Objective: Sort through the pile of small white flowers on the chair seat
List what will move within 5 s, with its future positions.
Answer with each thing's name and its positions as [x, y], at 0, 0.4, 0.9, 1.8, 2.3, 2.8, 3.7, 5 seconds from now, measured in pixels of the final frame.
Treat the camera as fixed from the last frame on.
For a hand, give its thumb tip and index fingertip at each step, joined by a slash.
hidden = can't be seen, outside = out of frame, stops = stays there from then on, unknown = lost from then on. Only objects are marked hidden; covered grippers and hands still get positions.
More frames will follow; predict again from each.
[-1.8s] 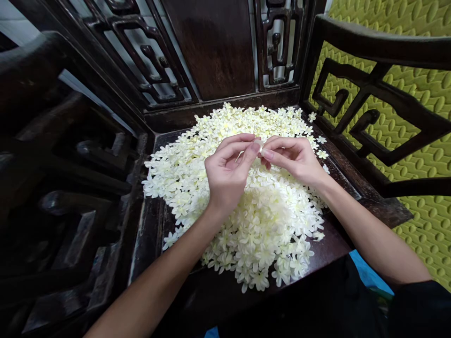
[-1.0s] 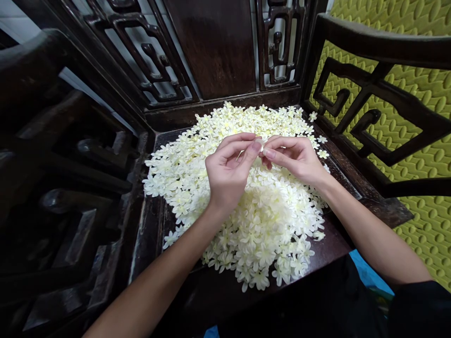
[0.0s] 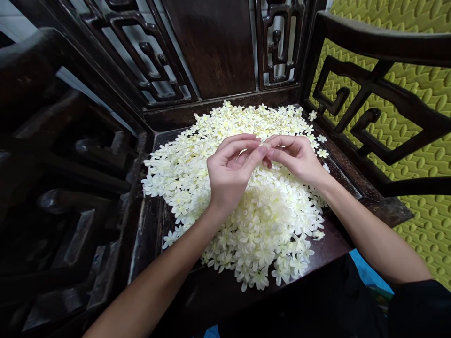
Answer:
small stack of white flowers: [264, 145] [245, 142] [260, 145] [260, 145] [262, 143] [243, 142] [259, 146] [242, 143]
left hand: [264, 149]/[262, 148] [237, 136]/[239, 145] [258, 145]/[264, 146] [258, 146]/[262, 145] [263, 149]/[263, 147] [242, 137]/[245, 143] [257, 147]/[261, 146] [242, 137]/[245, 148]
right hand: [264, 155]/[263, 158] [271, 157]/[275, 164] [265, 159]/[264, 152] [265, 156]/[262, 152] [264, 156]/[262, 154] [271, 158]/[272, 161] [265, 157]/[260, 153] [270, 159]/[270, 162]

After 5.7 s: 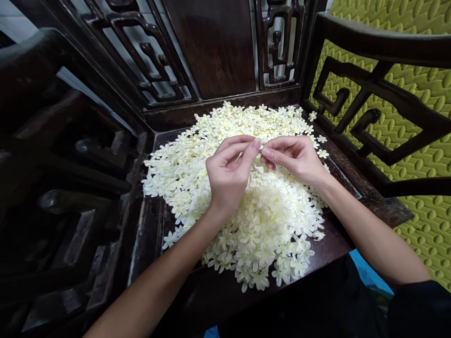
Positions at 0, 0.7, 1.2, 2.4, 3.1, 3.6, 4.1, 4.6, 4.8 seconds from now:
small stack of white flowers: [260, 146] [261, 146] [261, 147] [243, 142] [259, 144] stops
left hand: [260, 145]/[264, 148] [259, 147]/[263, 149] [259, 147]/[263, 149] [238, 137]/[244, 147] [258, 146]/[263, 148] [259, 146]/[262, 148] [259, 147]/[263, 149] stops
right hand: [265, 158]/[261, 154] [265, 157]/[261, 155] [266, 156]/[260, 155] [273, 159]/[273, 163] [264, 159]/[260, 154] stops

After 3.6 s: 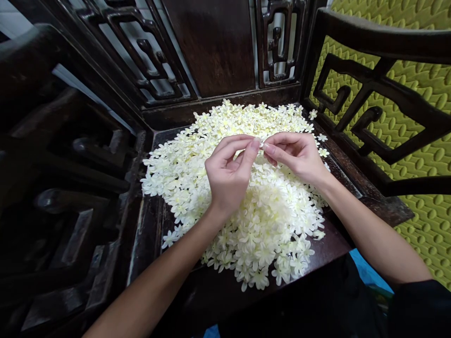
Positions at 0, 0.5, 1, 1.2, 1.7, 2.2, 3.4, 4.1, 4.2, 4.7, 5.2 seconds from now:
small stack of white flowers: [261, 144] [261, 144] [260, 144] [262, 144] [249, 145] [250, 145] [261, 145] stops
left hand: [259, 145]/[262, 147] [259, 146]/[263, 147] [258, 147]/[262, 147] [261, 148]/[263, 148] [244, 139]/[247, 145] [246, 141]/[249, 144] [260, 146]/[265, 147] stops

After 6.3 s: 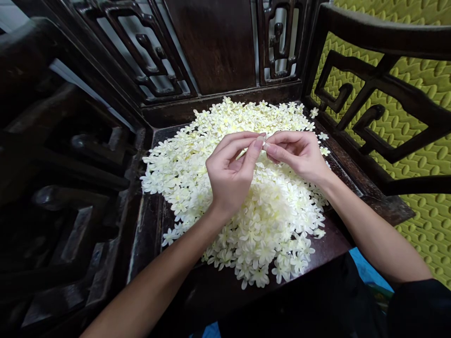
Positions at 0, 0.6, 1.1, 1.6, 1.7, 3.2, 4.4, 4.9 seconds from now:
left hand: [261, 145]/[268, 145] [262, 144]/[266, 146] [259, 144]/[260, 148] [262, 145]/[258, 132] [262, 146]/[259, 133] [261, 148]/[260, 143] [268, 146]/[265, 153] [260, 145]/[264, 151]

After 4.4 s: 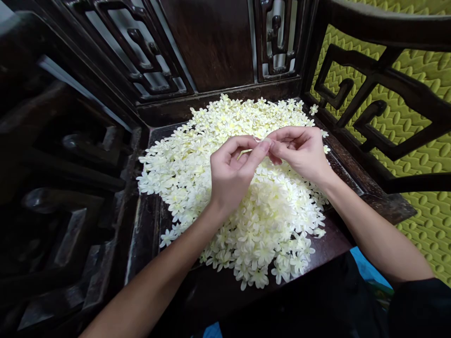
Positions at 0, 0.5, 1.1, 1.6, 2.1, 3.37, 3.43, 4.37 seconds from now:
right hand: [265, 147]/[264, 145] [267, 145]/[265, 146] [266, 146]/[264, 146] [266, 146]/[264, 147] [265, 146]/[264, 147] [264, 146]/[263, 148] [263, 146]/[263, 148] [292, 110]/[289, 127]

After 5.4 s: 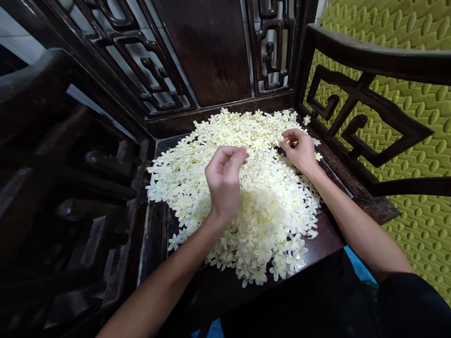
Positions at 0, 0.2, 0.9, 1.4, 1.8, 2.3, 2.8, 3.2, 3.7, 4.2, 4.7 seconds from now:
small white flower clump: [279, 142] [269, 141] [257, 154] [256, 154] [254, 151] [252, 154] [255, 150] [257, 154] [256, 150] [256, 152] [254, 153]
left hand: [245, 152]/[247, 159] [256, 155]/[251, 154] [255, 152]/[253, 150] [254, 153]/[250, 153] [253, 153]/[252, 152] [252, 153]/[248, 156] [257, 156]/[252, 155] [253, 155]/[253, 157] [259, 158]/[255, 157] [255, 156]/[255, 155] [252, 155]/[254, 155]
right hand: [281, 143]/[282, 138] [272, 145]/[274, 136] [261, 157]/[260, 154] [260, 163]/[258, 162] [259, 160]/[255, 162] [257, 162]/[253, 160] [257, 159]/[256, 161] [260, 157]/[260, 162] [255, 167]/[261, 162] [255, 164]/[262, 159] [259, 165]/[260, 153]

